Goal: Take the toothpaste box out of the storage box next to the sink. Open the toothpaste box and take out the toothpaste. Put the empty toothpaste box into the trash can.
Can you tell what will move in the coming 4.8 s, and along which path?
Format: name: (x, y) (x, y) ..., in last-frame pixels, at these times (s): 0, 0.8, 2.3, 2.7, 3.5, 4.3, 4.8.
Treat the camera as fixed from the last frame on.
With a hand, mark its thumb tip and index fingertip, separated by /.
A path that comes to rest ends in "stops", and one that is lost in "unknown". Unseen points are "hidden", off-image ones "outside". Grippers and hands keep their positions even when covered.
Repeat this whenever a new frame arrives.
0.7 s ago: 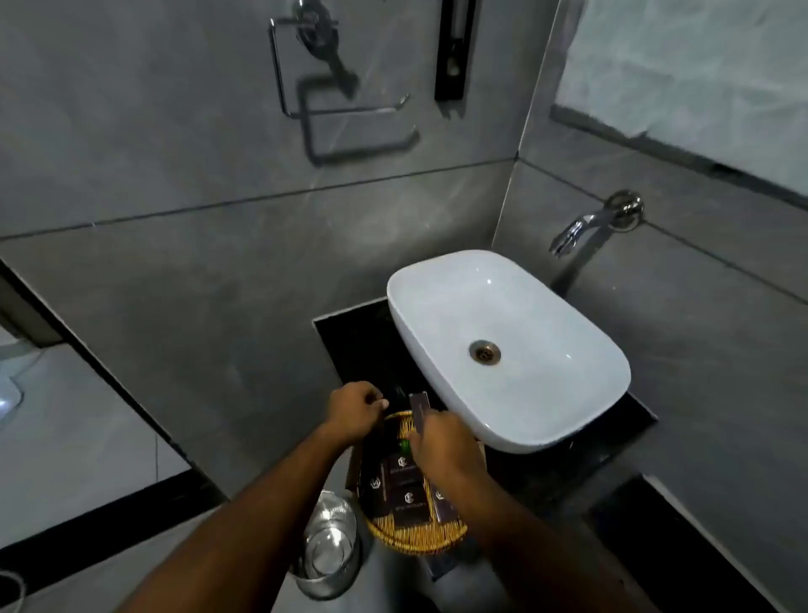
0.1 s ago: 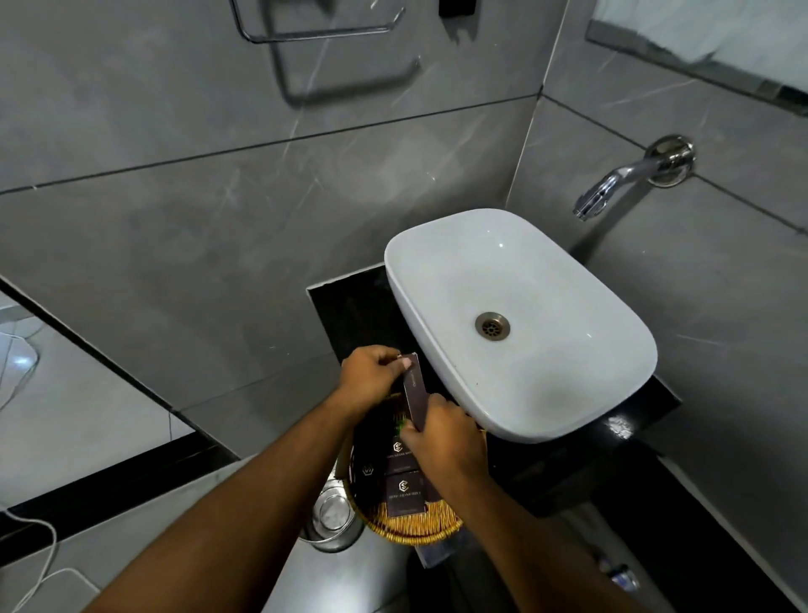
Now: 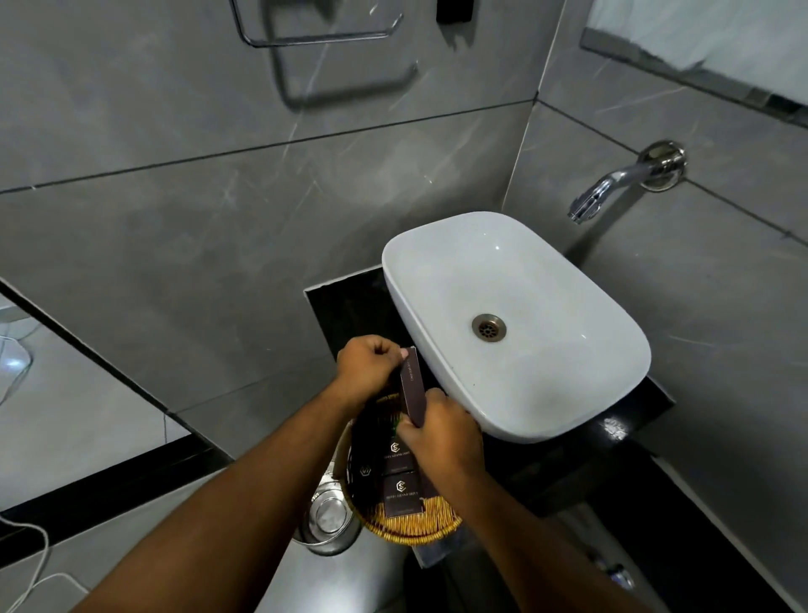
long dark brown toothpaste box: (415, 403) (391, 385) (367, 373) (367, 353) (335, 349) (281, 446) hidden
small blue, red and white toothpaste packet: hidden hidden hidden hidden (421, 388) (455, 400) (444, 385)
left hand: (405, 352)/(404, 359) (370, 311)/(370, 334) (373, 372)/(381, 367) (381, 353)/(393, 346) (341, 350)/(358, 334) (281, 459)/(267, 420) (425, 425)/(428, 390)
right hand: (399, 415)/(421, 405) (380, 406)/(401, 380) (448, 351)/(435, 349) (420, 364)/(396, 374) (414, 367)/(409, 372) (461, 383)/(459, 387) (438, 376)/(439, 371)

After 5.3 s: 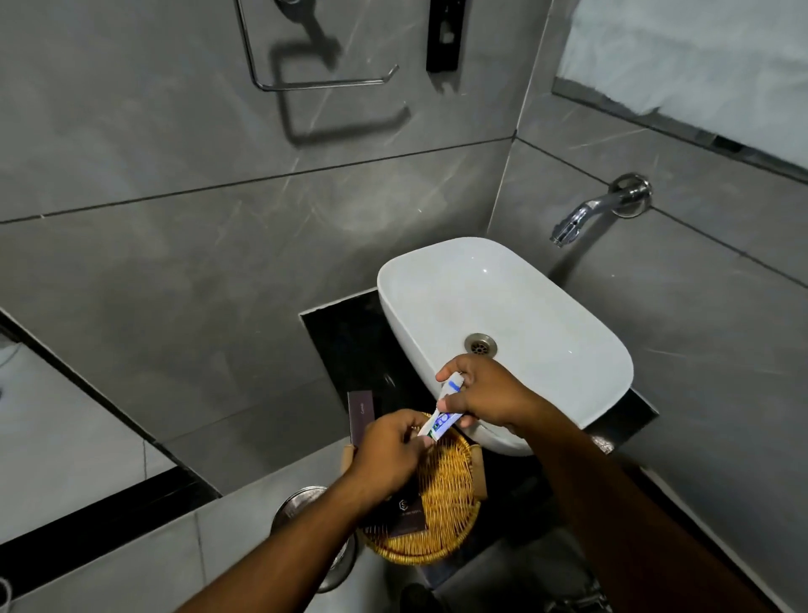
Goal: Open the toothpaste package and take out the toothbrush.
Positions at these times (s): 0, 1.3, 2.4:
small blue, red and white toothpaste packet: (444, 411) (440, 447) hidden
white toothbrush: (427, 427) (424, 462) (424, 462)
left hand: (430, 435)/(438, 427) (431, 455)/(442, 455) (404, 455)/(413, 468)
right hand: (444, 408)/(442, 383) (434, 446)/(432, 419) (422, 481)/(428, 481)

